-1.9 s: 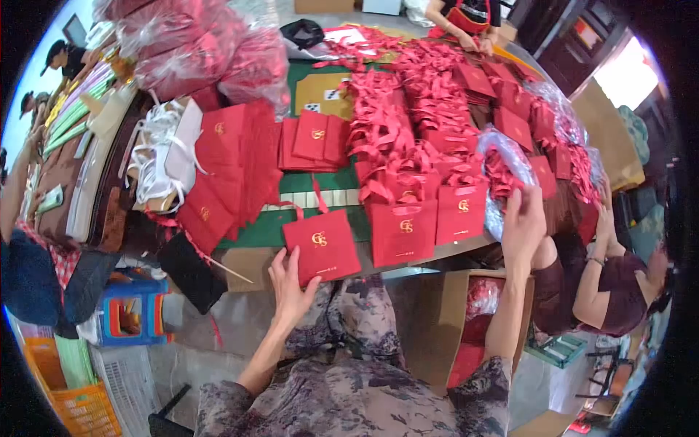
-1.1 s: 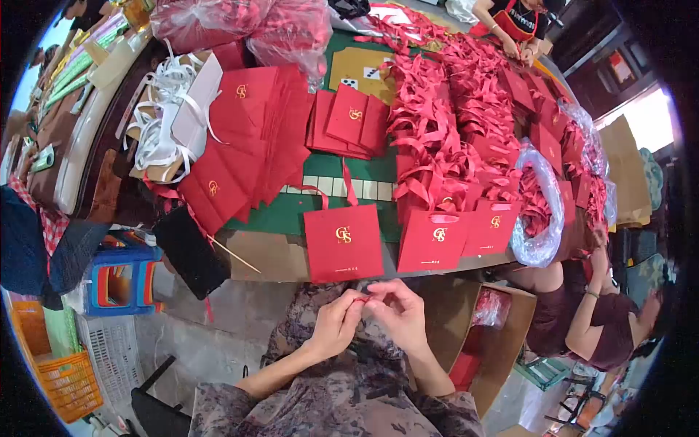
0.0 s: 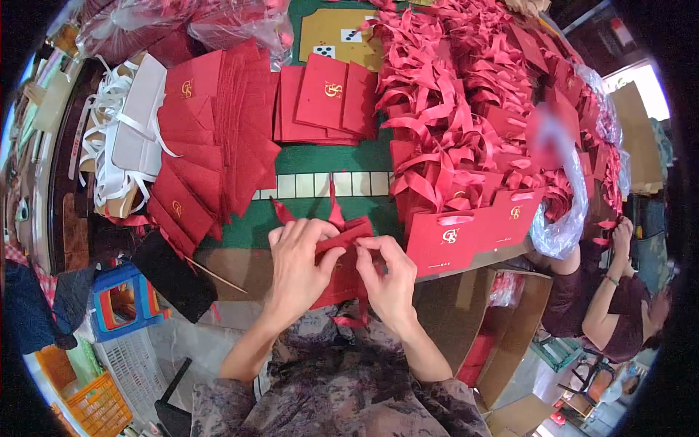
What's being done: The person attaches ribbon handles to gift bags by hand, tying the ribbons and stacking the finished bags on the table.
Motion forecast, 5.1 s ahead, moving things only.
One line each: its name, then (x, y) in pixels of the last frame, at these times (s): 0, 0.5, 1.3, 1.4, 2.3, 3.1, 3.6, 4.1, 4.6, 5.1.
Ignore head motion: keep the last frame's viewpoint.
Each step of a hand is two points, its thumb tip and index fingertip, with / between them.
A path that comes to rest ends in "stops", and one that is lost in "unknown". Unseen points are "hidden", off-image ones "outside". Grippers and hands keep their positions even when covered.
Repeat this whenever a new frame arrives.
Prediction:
red gift bag with gold logo: (343, 262) (343, 286) (351, 315) (362, 328) (363, 323) (347, 335) (358, 323) (342, 296) (330, 266) (326, 279)
red ribbon handle: (355, 311) hidden hidden hidden hidden (374, 354) (365, 281) (398, 228) (346, 248) (352, 242)
left hand: (338, 251)/(332, 233) (340, 261)/(339, 247) (353, 287)/(352, 281) (373, 307)/(370, 297) (362, 308)/(360, 293) (348, 321)/(363, 322) (345, 312)/(340, 311) (347, 260)/(344, 255) (339, 224)/(339, 215) (304, 252)/(293, 225)
right hand: (364, 249)/(364, 240) (361, 268)/(365, 262) (363, 294)/(375, 291) (367, 298)/(379, 296) (364, 304)/(370, 296) (362, 309)/(359, 301) (384, 257)/(389, 250) (454, 218)/(459, 210) (353, 308)/(338, 296) (366, 278)/(354, 263)

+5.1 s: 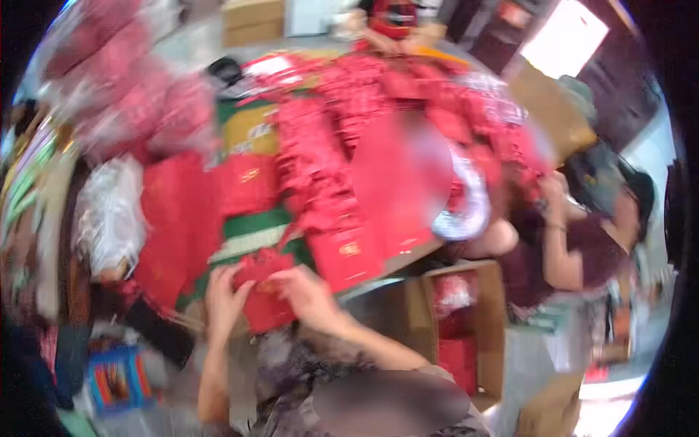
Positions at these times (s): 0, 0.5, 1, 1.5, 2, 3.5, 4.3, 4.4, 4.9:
red gift bag with gold logo: (265, 295) (279, 309) (275, 317) (277, 315) (296, 286) (275, 309) (265, 315) (268, 317) (275, 317)
red ribbon handle: (273, 262) (274, 268) (268, 272) (268, 271) (272, 264) (281, 275) (279, 312) (281, 312) (264, 271)
left hand: (250, 285)/(239, 267) (252, 294)/(245, 281) (249, 292)/(246, 284) (251, 293)/(248, 288) (260, 299)/(256, 286) (261, 296)/(261, 292) (254, 299)/(259, 293) stops
right hand: (290, 287)/(278, 276) (268, 287)/(271, 281) (266, 294)/(271, 288) (266, 297)/(269, 288) (269, 298)/(278, 295) (271, 299)/(276, 298) (265, 290)/(265, 297) (266, 291)/(267, 298) (267, 239)/(271, 239)

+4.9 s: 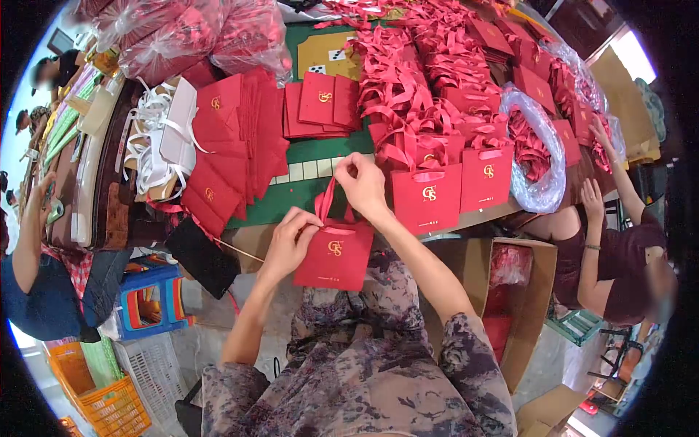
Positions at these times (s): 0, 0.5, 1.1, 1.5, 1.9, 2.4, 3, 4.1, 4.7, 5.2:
red gift bag with gold logo: (333, 256) (332, 263) (332, 265) (333, 270) (333, 269) (342, 264) (345, 260) (492, 108) (478, 102) (478, 102)
red gift bag with gold logo: (318, 98) (318, 98) (318, 98) (318, 98) (318, 98) (318, 98) (318, 98) (318, 98) (319, 92) (295, 104)
red ribbon handle: (329, 202) (337, 228) (346, 214) (339, 208) (333, 202) (329, 209) (332, 202) hidden hidden hidden
left hand: (314, 226)/(317, 224) (324, 215)/(314, 201) (323, 202)/(325, 198) (333, 205)/(334, 197) (320, 216)/(308, 205) (326, 240)/(317, 234) (331, 234)/(320, 229) (375, 184)/(368, 164) (347, 123)/(328, 97) (316, 112)/(303, 87)
right hand: (338, 168)/(342, 168) (374, 219)/(381, 213) (348, 228)/(355, 208) (325, 221)/(332, 217) (326, 209)/(333, 214) (328, 197)/(334, 202) (339, 192)/(345, 194) (526, 126)/(527, 120) (514, 136)/(520, 126) (532, 168)/(530, 155)

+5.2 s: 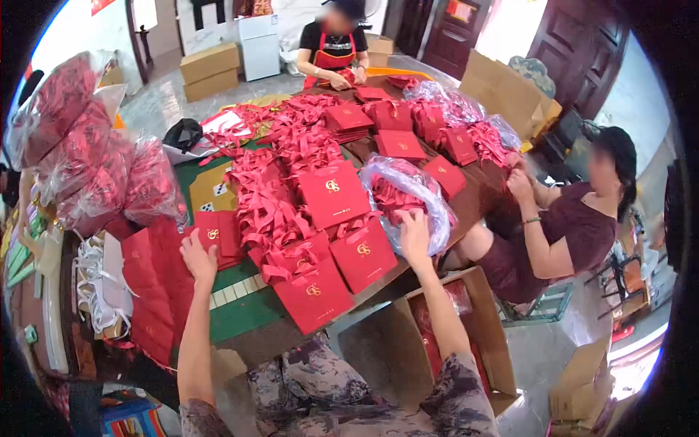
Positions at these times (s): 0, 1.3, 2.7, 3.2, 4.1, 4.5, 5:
red gift bag with gold logo: (197, 243) (248, 331) (255, 348) (256, 350) (248, 359) (245, 360) (237, 360)
red ribbon handle: (406, 210) (281, 358) hidden (249, 324) (286, 361) (286, 361) (274, 362)
left hand: (212, 248)/(196, 229) (241, 314)/(228, 300) (244, 327)/(243, 322) (243, 327)/(241, 320) (251, 346)/(251, 341) (247, 345)/(248, 341) (232, 344)/(226, 336)
right hand: (405, 223)/(398, 213) (252, 319)/(253, 315) (250, 327)/(255, 324) (250, 327)/(252, 319) (253, 331)/(248, 329) (255, 333)/(248, 332) (236, 332)/(237, 330)

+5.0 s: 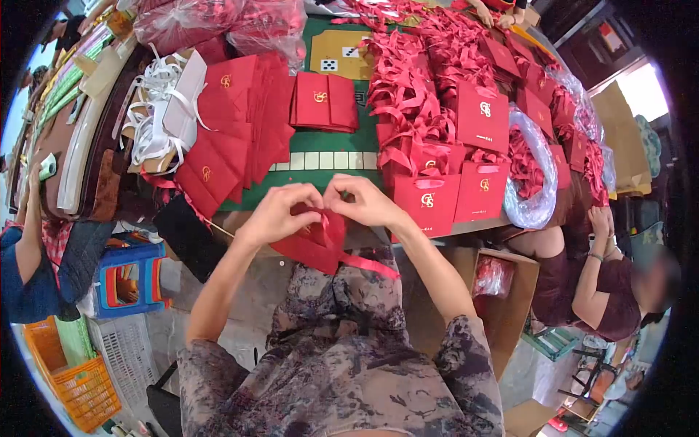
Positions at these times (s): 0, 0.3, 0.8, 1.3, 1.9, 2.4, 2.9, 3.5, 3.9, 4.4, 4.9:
red gift bag with gold logo: (311, 240) (313, 241) (314, 228) (315, 224) (319, 229) (318, 239) (321, 235) (322, 227) (325, 228) (324, 230) (328, 234)
red ribbon handle: (358, 260) (339, 221) (335, 207) (365, 212) (338, 189) (336, 194) (342, 190) (345, 190) (349, 190) (319, 224) (334, 225)
left hand: (319, 221)/(315, 209) (322, 221)/(320, 209) (323, 205)/(321, 193) (329, 197)/(325, 185) (305, 211)/(300, 187) (308, 216)/(304, 202) (315, 211)/(310, 206) (310, 213)/(307, 206) (315, 215)/(312, 210) (304, 210)/(304, 204) (312, 209)/(314, 204)
right hand: (328, 208)/(330, 206) (345, 161)/(348, 157) (355, 224)/(360, 200) (408, 236)/(407, 233) (327, 211)/(331, 209) (321, 217)/(329, 221) (320, 215)/(332, 222) (319, 219)/(328, 225) (322, 220)/(326, 229) (340, 197)/(344, 189) (325, 197)/(326, 198)

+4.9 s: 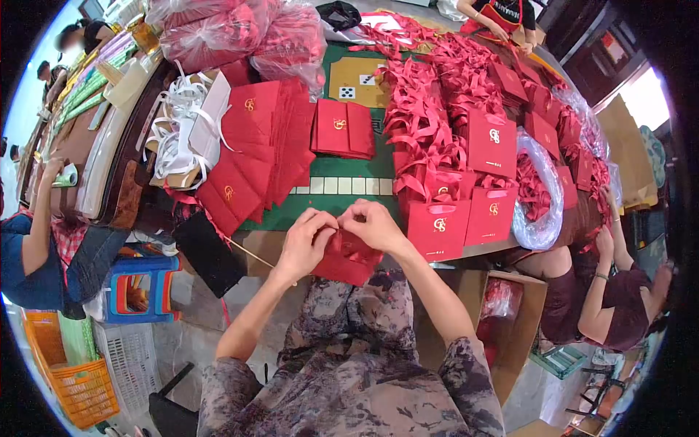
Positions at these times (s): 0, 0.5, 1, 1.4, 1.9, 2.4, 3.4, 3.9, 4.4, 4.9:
red gift bag with gold logo: (346, 256) (340, 263) (341, 269) (340, 275) (343, 269) (343, 250) (282, 234) (325, 242) (326, 245) (344, 240)
red ribbon handle: (352, 247) (346, 251) (344, 254) (350, 259) (351, 255) (344, 232) (288, 190) (345, 199) (340, 199) (340, 194)
red ribbon handle: hidden hidden hidden hidden hidden hidden hidden (533, 198) (543, 201) (495, 272)
left hand: (332, 231)/(334, 227) (325, 235)/(324, 231) (327, 242)/(326, 236) (328, 244)/(325, 231) (341, 229)/(340, 223) (339, 244)/(323, 211) (271, 223)/(270, 191) (354, 253)/(356, 222) (318, 271)/(296, 229) (335, 266)/(315, 231)
right hand: (344, 220)/(344, 221) (344, 206)/(349, 208) (339, 214)/(355, 214) (339, 225)/(345, 221) (344, 222)/(341, 218) (346, 202)/(346, 200) (469, 190)/(470, 182) (526, 209)/(529, 195) (541, 205)/(541, 206) (451, 254)/(460, 238)

